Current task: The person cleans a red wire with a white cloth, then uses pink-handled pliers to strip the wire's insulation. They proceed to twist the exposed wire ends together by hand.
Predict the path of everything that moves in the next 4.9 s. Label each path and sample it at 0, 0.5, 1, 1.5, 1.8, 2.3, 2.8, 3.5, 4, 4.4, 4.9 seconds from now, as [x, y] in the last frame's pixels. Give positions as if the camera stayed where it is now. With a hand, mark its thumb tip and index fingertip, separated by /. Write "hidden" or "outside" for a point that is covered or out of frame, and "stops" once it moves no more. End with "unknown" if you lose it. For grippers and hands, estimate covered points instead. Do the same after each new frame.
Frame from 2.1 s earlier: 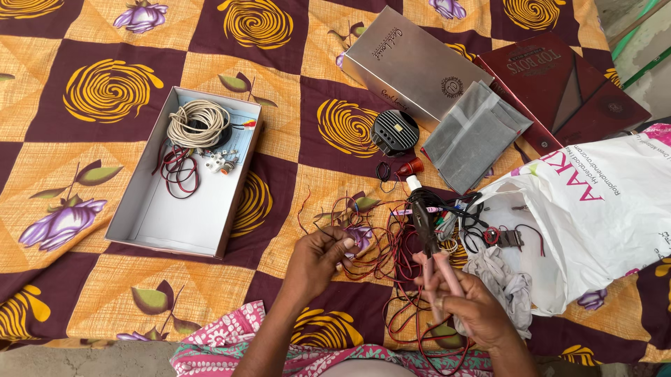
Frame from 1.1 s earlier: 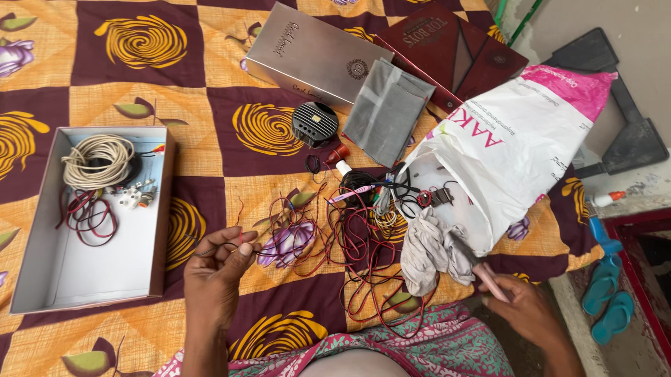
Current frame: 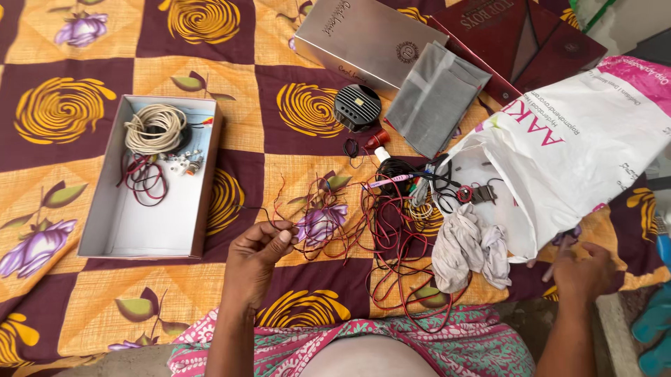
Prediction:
white cloth: [468, 249] [462, 252] [485, 272] [357, 291] [375, 268] [374, 272] [390, 265] [488, 223] [372, 267] [385, 269] [360, 261]
thin red wire: [330, 236] [339, 236] [355, 235] [325, 217] [328, 216] [330, 211] [330, 217] [355, 236] [335, 222] [342, 228] [330, 220]
left hand: [286, 234]/[289, 226] [310, 242]/[319, 236] [329, 237]/[330, 234] [357, 251]/[360, 245] [370, 260]/[376, 260] [366, 259]/[376, 251] [378, 261]/[375, 261] [345, 244]/[347, 241] [350, 240]/[349, 231] [344, 237]/[346, 233] [340, 220]/[337, 220]
right hand: [567, 244]/[588, 247] [474, 245]/[484, 243] [525, 238]/[522, 230] [372, 259]/[367, 238] [381, 226]/[380, 217] [382, 243]/[381, 219] [398, 213]/[393, 197] [513, 165]/[508, 143] [363, 249]/[357, 225] [384, 226]/[375, 211] [359, 230]/[358, 214]

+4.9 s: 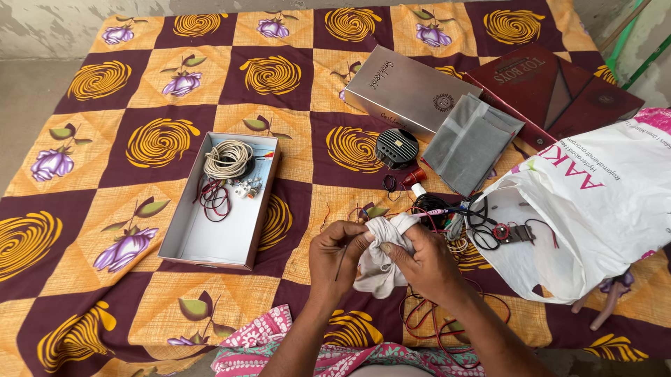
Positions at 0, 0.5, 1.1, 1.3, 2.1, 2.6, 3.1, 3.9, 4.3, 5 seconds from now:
white cloth: [382, 254] [409, 263] [443, 228] [390, 245] [436, 257] [457, 227] [423, 248] [438, 242] [410, 250] [434, 264]
thin red wire: [362, 237] [369, 223] [381, 227] [378, 215] [401, 235] [398, 234] [387, 230] [394, 232] [388, 226] [391, 236]
left hand: [370, 236]/[367, 237] [331, 211]/[333, 205] [363, 219]/[364, 216] [373, 214]/[374, 209] [376, 226]/[381, 216] [382, 224]/[385, 221] [368, 209]/[371, 209] [386, 223]/[385, 216] [396, 230]/[393, 221] [365, 221]/[372, 211]
right hand: [386, 246]/[386, 233] [408, 248]/[401, 237] [423, 225]/[424, 207] [385, 224]/[387, 218] [430, 236]/[417, 227] [451, 224]/[451, 215] [411, 246]/[412, 237] [446, 232]/[443, 219] [405, 242]/[410, 229] [425, 255]/[439, 253]

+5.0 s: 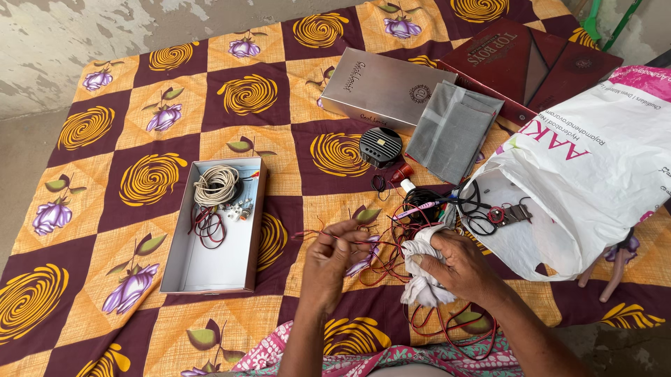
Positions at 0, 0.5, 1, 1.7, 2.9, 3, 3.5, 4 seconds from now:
white cloth: [426, 268] [427, 261] [391, 257] [417, 264] [404, 286] [410, 290] [406, 253] [428, 279]
thin red wire: [377, 246] [371, 247] [371, 230] [360, 230] [372, 244] [371, 244] [375, 222] [368, 232]
left hand: [346, 236]/[354, 224] [353, 238]/[358, 236] [373, 234]/[378, 230] [319, 215]/[329, 210] [351, 225]/[363, 231] [343, 219]/[356, 229] [347, 217]/[353, 219] [317, 214]/[322, 211]
right hand: [415, 260]/[430, 256] [440, 242]/[434, 226] [383, 251]/[383, 233] [405, 269]/[409, 256] [402, 271]/[394, 265] [410, 275]/[405, 275] [424, 250]/[417, 227] [436, 248]/[430, 235]

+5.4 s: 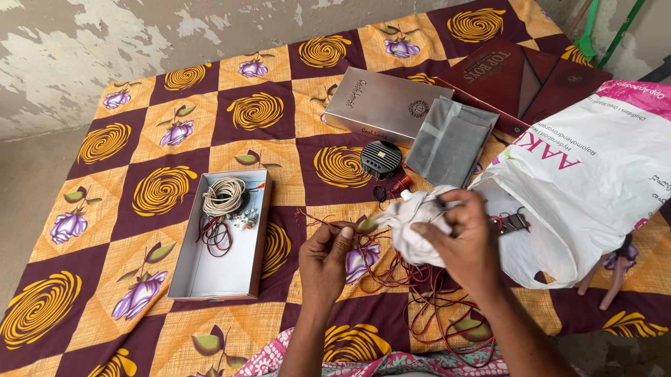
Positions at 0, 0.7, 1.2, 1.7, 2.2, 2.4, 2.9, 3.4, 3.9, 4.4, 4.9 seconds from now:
white cloth: [419, 223] [405, 257] [382, 246] [390, 271] [395, 285] [396, 278] [438, 307] [411, 294] [443, 300] [427, 295] [472, 268]
thin red wire: [367, 239] [367, 241] [353, 227] [366, 232] [371, 233] [366, 230] [363, 237] [375, 235] [354, 237] [384, 239] [382, 251]
left hand: [349, 231]/[356, 231] [360, 237]/[363, 240] [376, 248]/[372, 241] [380, 243]/[386, 247] [376, 239]/[376, 239] [361, 222]/[366, 231] [307, 195]/[319, 201] [378, 234]/[389, 241] [284, 199]/[298, 202] [384, 244]/[389, 237] [366, 231]/[361, 225]
right hand: [421, 224]/[442, 200] [418, 240]/[419, 222] [384, 261]/[384, 237] [386, 251]/[383, 229] [382, 255]/[374, 241] [383, 251]/[379, 243] [424, 276]/[417, 272] [395, 266]/[391, 260] [435, 274]/[429, 271] [415, 272]/[409, 263] [482, 247]/[482, 235]

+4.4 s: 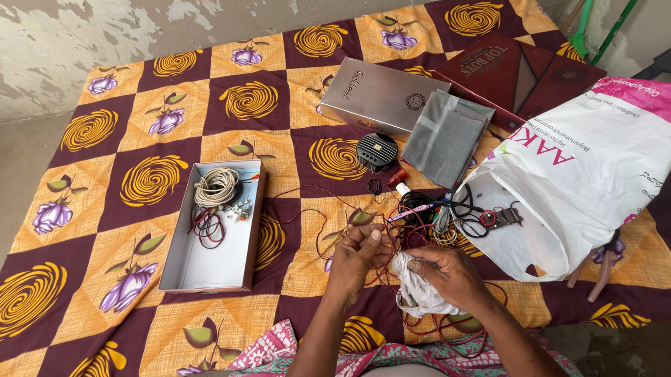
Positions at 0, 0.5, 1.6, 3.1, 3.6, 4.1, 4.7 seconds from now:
white cloth: [421, 287] [466, 260] [393, 269] [420, 284] [428, 301] [441, 288] [431, 273]
thin red wire: [380, 230] [377, 243] [371, 224] [382, 231] [372, 237] [383, 235] [366, 226]
left hand: [379, 236]/[384, 229] [362, 222]/[356, 217] [380, 227]/[371, 228] [391, 237]/[401, 238] [342, 207]/[355, 211] [340, 210]/[354, 204] [320, 194]/[332, 190]
right hand: [410, 264]/[403, 255] [476, 239]/[476, 227] [397, 243]/[388, 224] [404, 263]/[394, 254] [411, 286]/[401, 274] [432, 268]/[417, 257] [424, 269]/[415, 254]

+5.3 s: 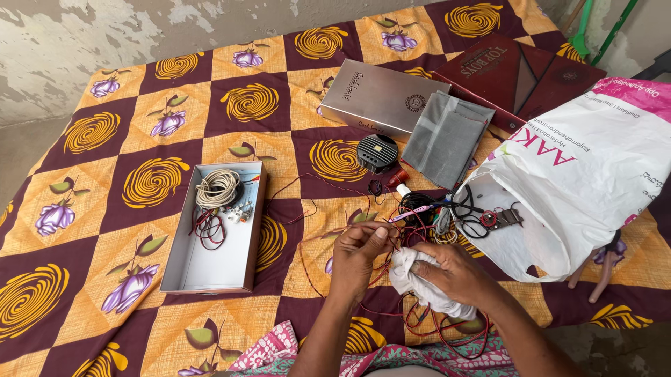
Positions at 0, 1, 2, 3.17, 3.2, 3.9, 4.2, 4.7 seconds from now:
white cloth: [425, 283] [402, 260] [455, 239] [457, 251] [452, 251] [402, 258] [407, 255] [419, 282]
thin red wire: [390, 237] [379, 220] [343, 204] [388, 235] [388, 233] [372, 240] [381, 243] [383, 241]
left hand: [384, 229]/[390, 226] [363, 220]/[359, 220] [258, 179]/[263, 180] [375, 254]/[366, 241] [390, 247]/[380, 228] [392, 247]/[396, 249] [389, 248]/[389, 251] [372, 239]/[379, 245]
right hand: [414, 263]/[405, 261] [397, 256]/[396, 234] [452, 238]/[444, 212] [456, 238]/[444, 213] [451, 240]/[437, 215] [407, 250]/[390, 227] [407, 251]/[403, 229] [415, 241]/[403, 230]

